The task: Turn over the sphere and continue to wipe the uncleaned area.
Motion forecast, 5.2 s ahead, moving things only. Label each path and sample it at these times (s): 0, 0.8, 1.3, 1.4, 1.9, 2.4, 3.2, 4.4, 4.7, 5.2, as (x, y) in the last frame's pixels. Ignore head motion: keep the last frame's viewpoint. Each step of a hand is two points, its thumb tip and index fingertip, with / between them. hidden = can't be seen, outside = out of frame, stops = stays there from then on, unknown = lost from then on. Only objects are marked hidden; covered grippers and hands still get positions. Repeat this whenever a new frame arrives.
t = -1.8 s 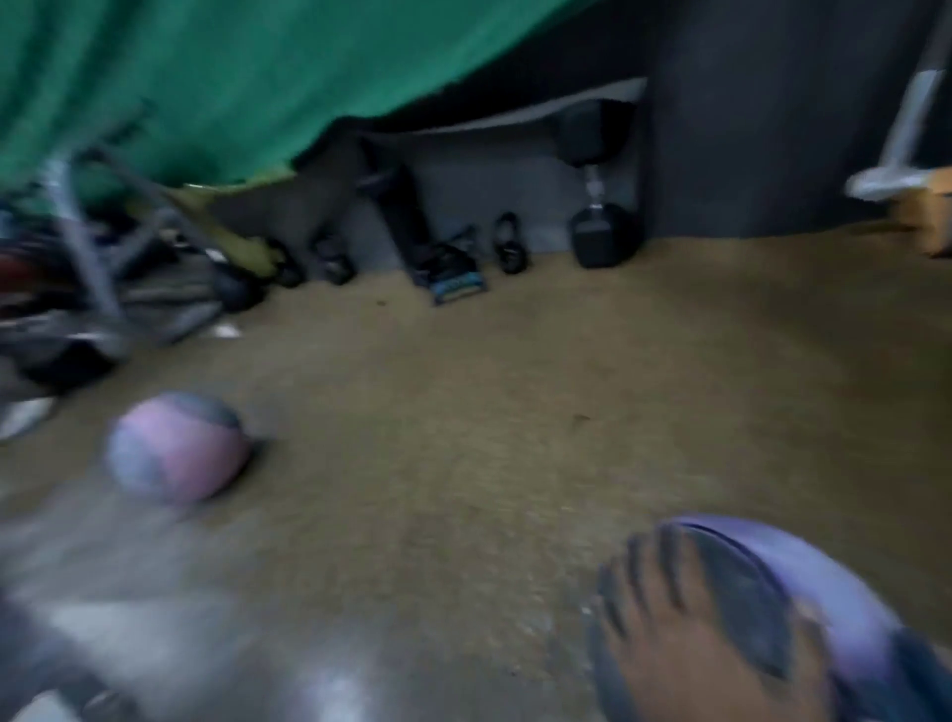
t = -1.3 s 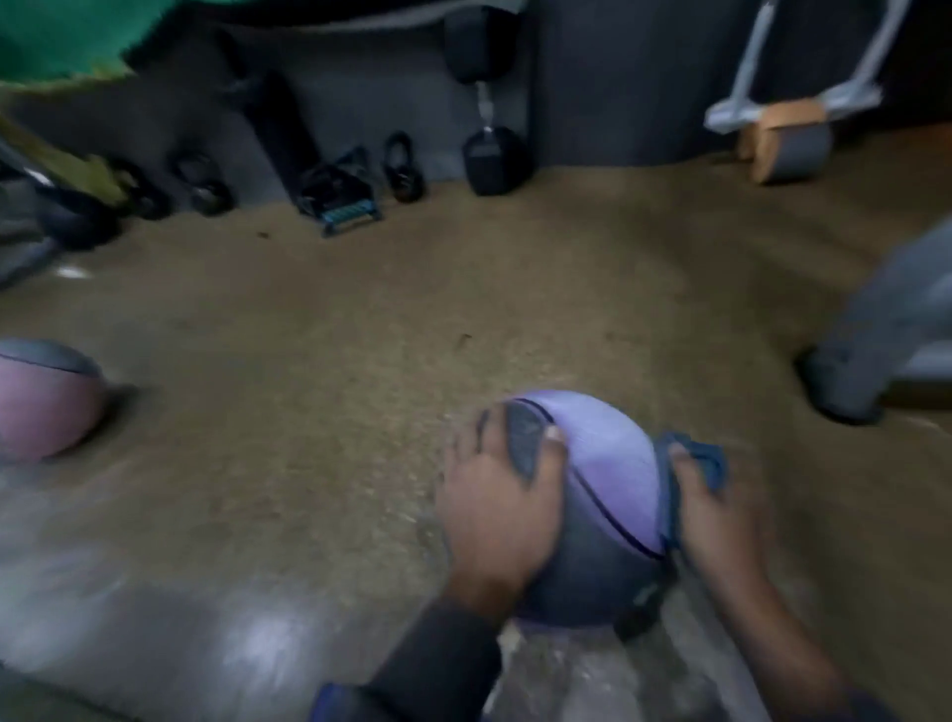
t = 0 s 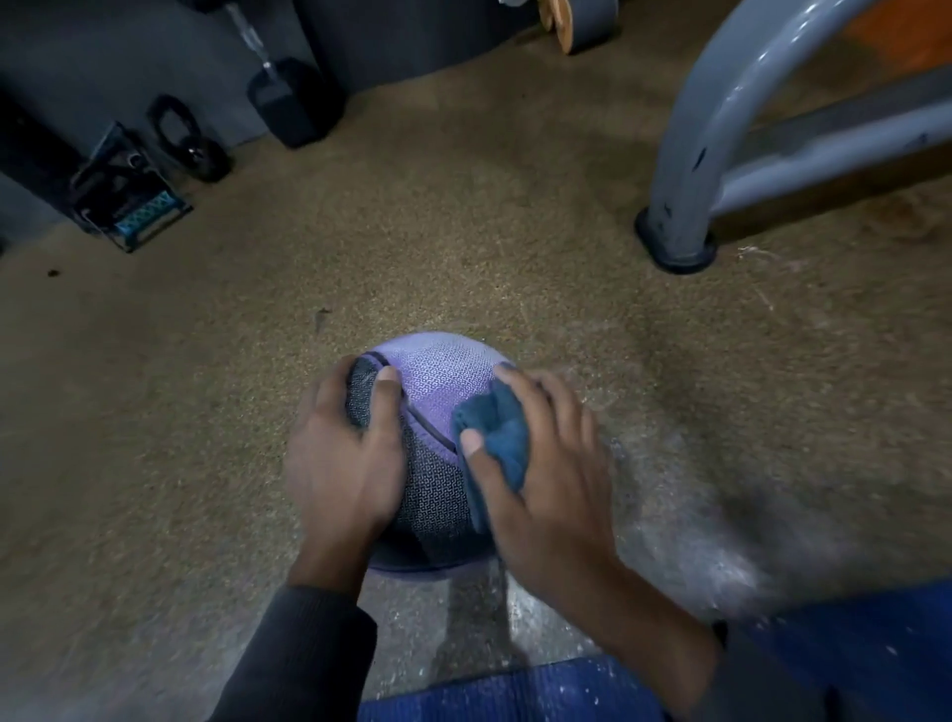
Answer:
purple and black medicine ball: (433, 453) (436, 454) (442, 456) (445, 454) (444, 458) (449, 458) (430, 460) (424, 463) (417, 465) (416, 464)
blue cleaning cloth: (494, 438) (480, 402) (455, 384) (474, 331) (452, 333) (474, 324) (470, 389) (549, 398) (518, 404) (535, 390)
left hand: (383, 371)/(358, 351) (401, 376)/(381, 346) (393, 372)/(406, 338) (393, 372)/(405, 338) (406, 369)/(413, 333) (409, 363)/(417, 330) (393, 358)/(414, 330) (382, 369)/(399, 335) (361, 372)/(378, 341) (361, 374)/(381, 343)
right hand: (474, 437)/(493, 369) (458, 401)/(484, 348) (433, 389)/(448, 325) (448, 333)/(461, 296) (422, 332)/(432, 294) (449, 316)/(454, 303) (442, 394)/(447, 335) (532, 376)/(533, 352) (498, 402)/(501, 360) (524, 365)/(517, 365)

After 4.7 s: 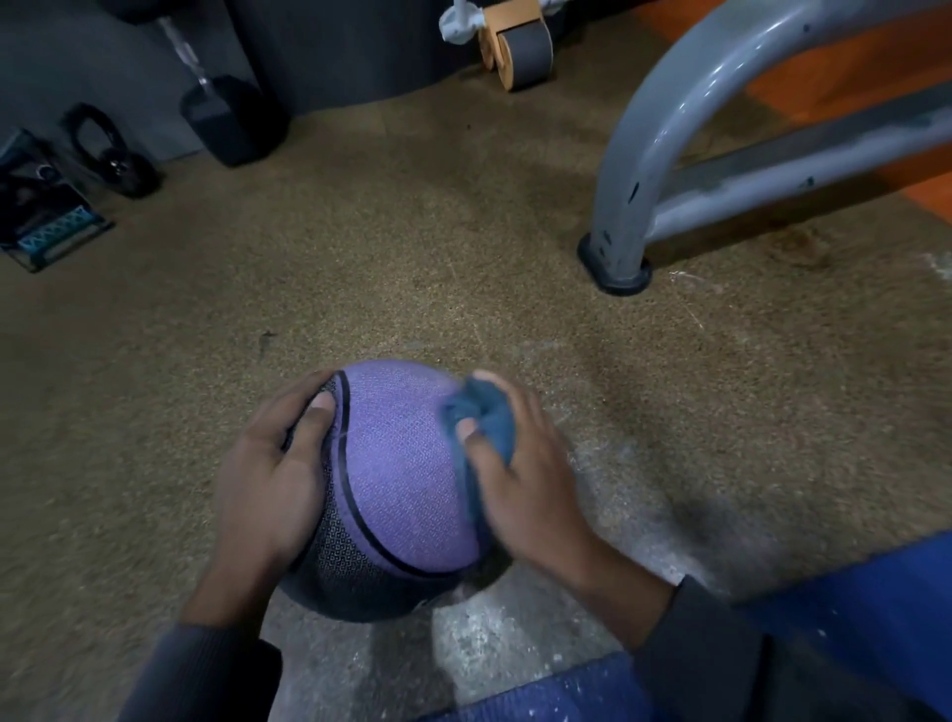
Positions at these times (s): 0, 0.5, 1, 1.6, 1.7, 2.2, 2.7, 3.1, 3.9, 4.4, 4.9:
purple and black medicine ball: (379, 490) (378, 489) (373, 492) (391, 511) (396, 514) (399, 518) (403, 519) (408, 509) (410, 521) stops
blue cleaning cloth: (480, 423) (495, 408) (506, 444) (441, 469) (497, 430) (498, 411) (479, 387) (447, 428) (448, 375) (440, 380) (418, 421)
left hand: (320, 395)/(336, 363) (319, 397)/(339, 365) (327, 400)/(342, 372) (339, 443)/(358, 397) (352, 451)/(367, 402) (345, 448)/(372, 405) (368, 450)/(388, 402) (369, 401)/(382, 373) (359, 420)/(369, 385) (358, 412)/(377, 378) (364, 415)/(384, 379)
right hand: (462, 422)/(462, 379) (484, 385)/(476, 385) (490, 434)/(482, 407) (420, 492)/(426, 405) (478, 432)/(467, 409) (483, 395)/(476, 414) (465, 363)/(467, 395) (426, 434)/(438, 375) (425, 382)/(428, 383) (416, 396)/(418, 383) (402, 435)/(394, 372)

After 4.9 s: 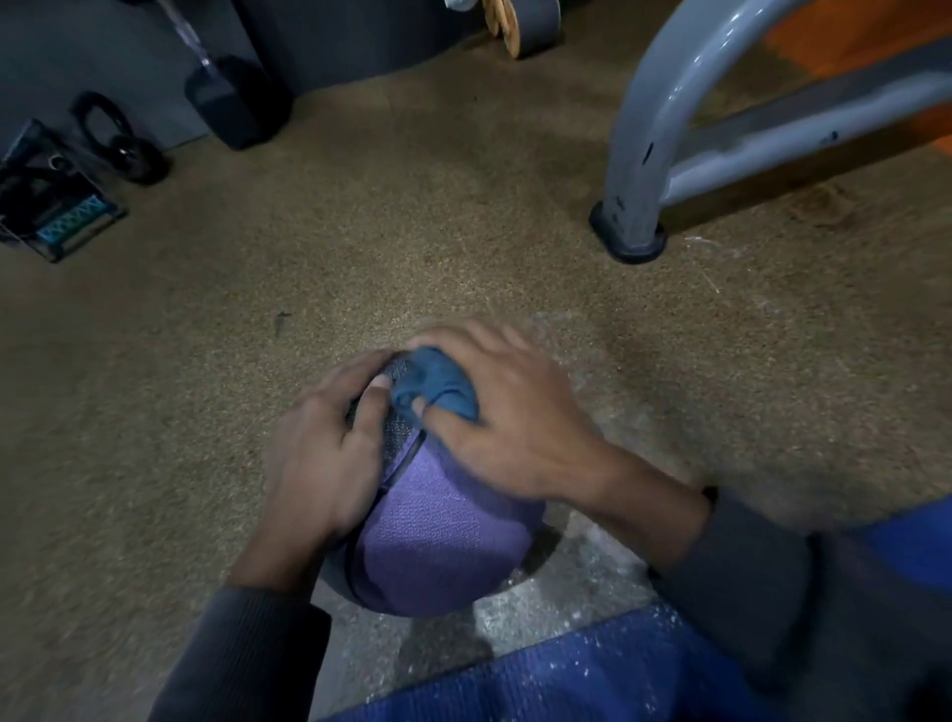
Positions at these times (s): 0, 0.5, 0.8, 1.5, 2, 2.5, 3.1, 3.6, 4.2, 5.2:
purple and black medicine ball: (422, 484) (421, 487) (427, 483) (426, 487) (424, 479) (417, 478) (421, 481) (422, 480) (418, 451) (429, 435)
blue cleaning cloth: (434, 384) (416, 373) (471, 335) (434, 411) (461, 382) (435, 413) (431, 402) (430, 392) (439, 353) (517, 332)
left hand: (381, 379)/(398, 346) (375, 388)/(394, 353) (386, 378)/(402, 345) (390, 377)/(401, 347) (391, 367)/(394, 340) (376, 361)/(382, 342) (372, 367)/(366, 342) (388, 375)/(369, 343) (381, 330)/(369, 319) (407, 308)/(404, 295)
right hand: (418, 397)/(408, 337) (393, 385)/(382, 338) (456, 342)/(460, 357) (420, 430)/(408, 352) (444, 395)/(440, 335) (424, 427)/(411, 352) (416, 418)/(401, 344) (411, 406)/(402, 339) (422, 368)/(415, 306) (502, 322)/(509, 345)

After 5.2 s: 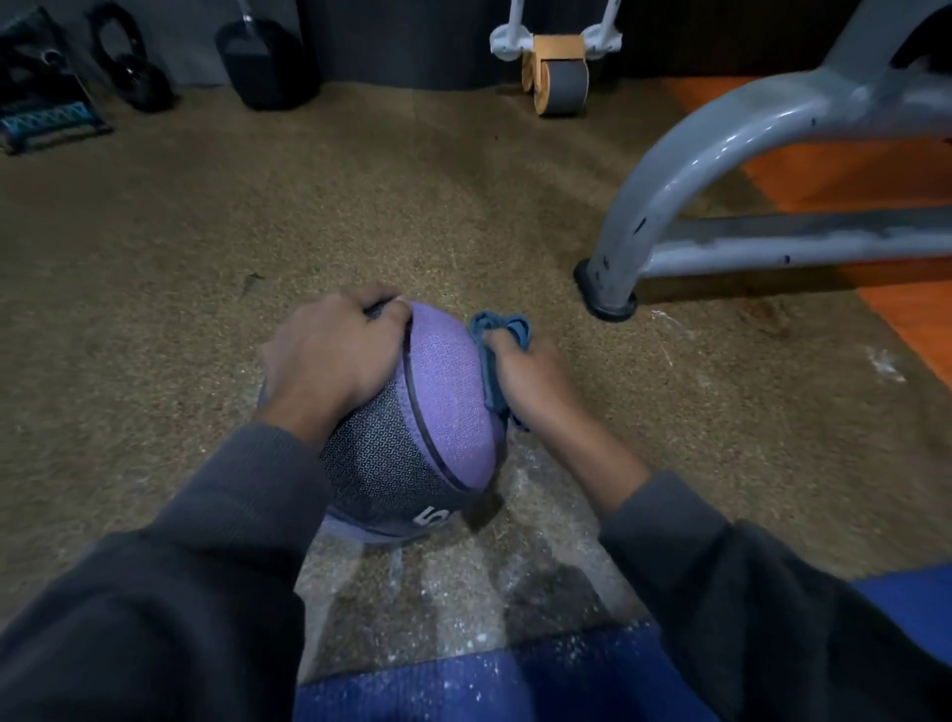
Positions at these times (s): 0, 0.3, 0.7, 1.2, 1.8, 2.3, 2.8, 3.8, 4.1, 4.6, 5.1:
purple and black medicine ball: (387, 421) (388, 423) (385, 424) (384, 432) (386, 450) (379, 464) (380, 461) (335, 450) (329, 465) (327, 476) (305, 499)
blue cleaning cloth: (495, 345) (487, 341) (471, 360) (460, 326) (480, 344) (487, 375) (493, 381) (407, 378) (448, 376) (453, 396) (454, 453)
left hand: (401, 293)/(398, 282) (404, 295)/(403, 282) (398, 299)/(397, 285) (389, 312)/(396, 292) (400, 350)/(413, 319) (372, 356)/(380, 329) (409, 330)/(403, 317) (360, 320)/(342, 310) (355, 337)/(347, 313) (352, 366)/(359, 330) (328, 356)/(289, 334)
right hand: (485, 332)/(485, 356) (474, 325)/(465, 324) (457, 361)/(456, 319) (446, 316)/(437, 317) (461, 325)/(466, 346) (463, 350)/(463, 375) (473, 358)/(470, 381) (391, 373)/(398, 317) (435, 360)/(427, 382) (432, 368)/(426, 395) (440, 421)/(427, 436)

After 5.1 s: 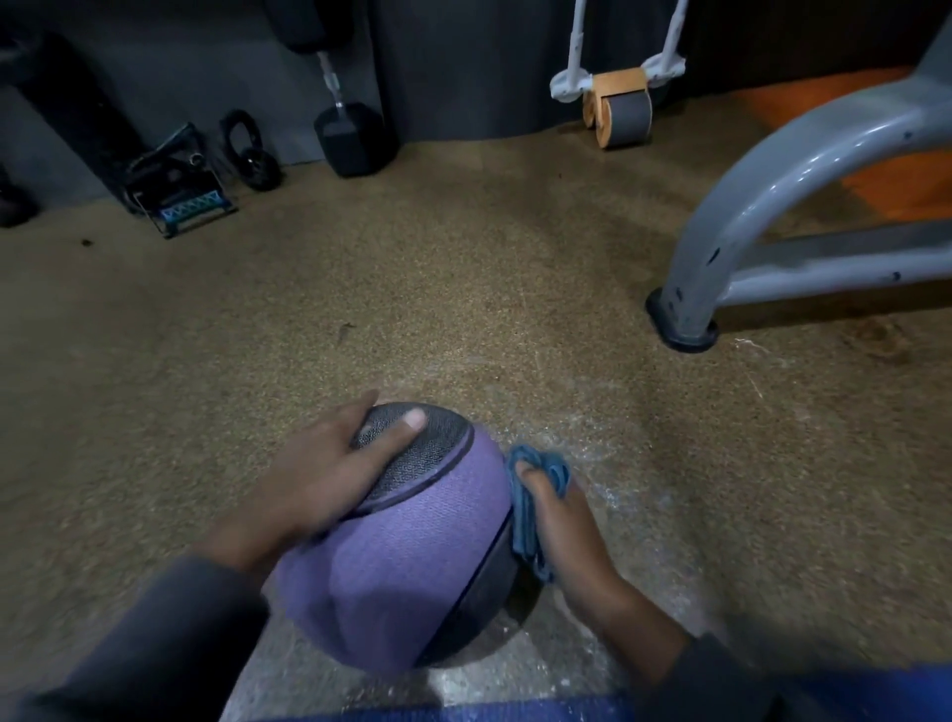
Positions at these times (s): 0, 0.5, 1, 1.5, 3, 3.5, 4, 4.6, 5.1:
purple and black medicine ball: (399, 536) (452, 518) (463, 502) (451, 526) (454, 541) stops
blue cleaning cloth: (531, 494) (576, 549) (593, 481) (565, 452) (529, 420) (497, 442) (486, 465) (557, 449) (569, 457)
left hand: (419, 410)/(383, 386) (488, 405)/(431, 393) (497, 354)/(448, 346) (438, 395)/(413, 367) (445, 415)/(449, 385) (442, 419)/(440, 388) (452, 424)/(455, 394) (476, 434)/(453, 400) (467, 427)/(439, 391)
right hand: (517, 463)/(505, 477) (569, 501)/(529, 508) (577, 454)/(575, 424) (544, 421)/(533, 437) (503, 411)/(493, 404) (477, 456)/(464, 401) (466, 473)/(448, 409) (535, 430)/(527, 405) (553, 442)/(547, 414)

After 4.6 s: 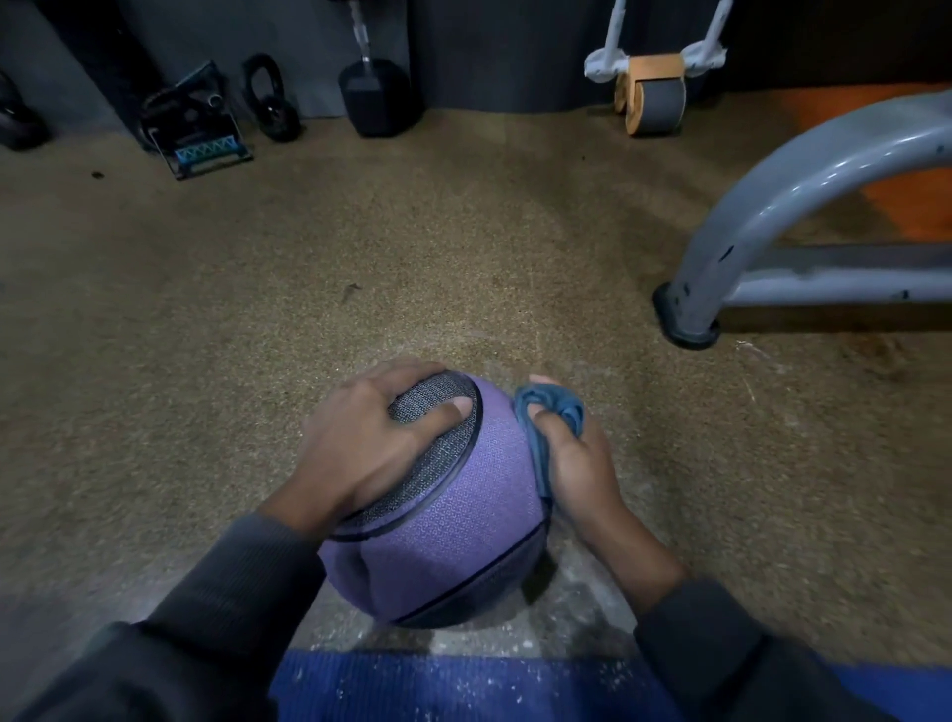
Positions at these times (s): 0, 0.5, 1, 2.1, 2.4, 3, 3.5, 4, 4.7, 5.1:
purple and black medicine ball: (433, 500) (430, 495) (418, 502) (413, 518) (435, 504) (466, 484) (467, 498) (467, 499) (463, 495) (473, 491)
blue cleaning cloth: (544, 421) (556, 431) (547, 424) (548, 529) (556, 523) (523, 440) (485, 434) (482, 408) (486, 432) (508, 364)
left hand: (468, 396)/(448, 362) (459, 387)/(436, 353) (440, 400)/(421, 360) (398, 364)/(388, 357) (470, 375)/(425, 362) (436, 384)/(437, 363) (429, 416)/(424, 378) (432, 407)/(434, 378) (437, 396)/(440, 362) (444, 376)/(448, 348)
right hand: (525, 400)/(520, 376) (541, 414)/(539, 388) (534, 412)/(532, 394) (527, 479)/(501, 499) (540, 482)/(519, 479) (501, 446)/(514, 377) (465, 441)/(468, 367) (472, 414)/(454, 360) (477, 450)/(465, 377) (484, 362)/(480, 334)

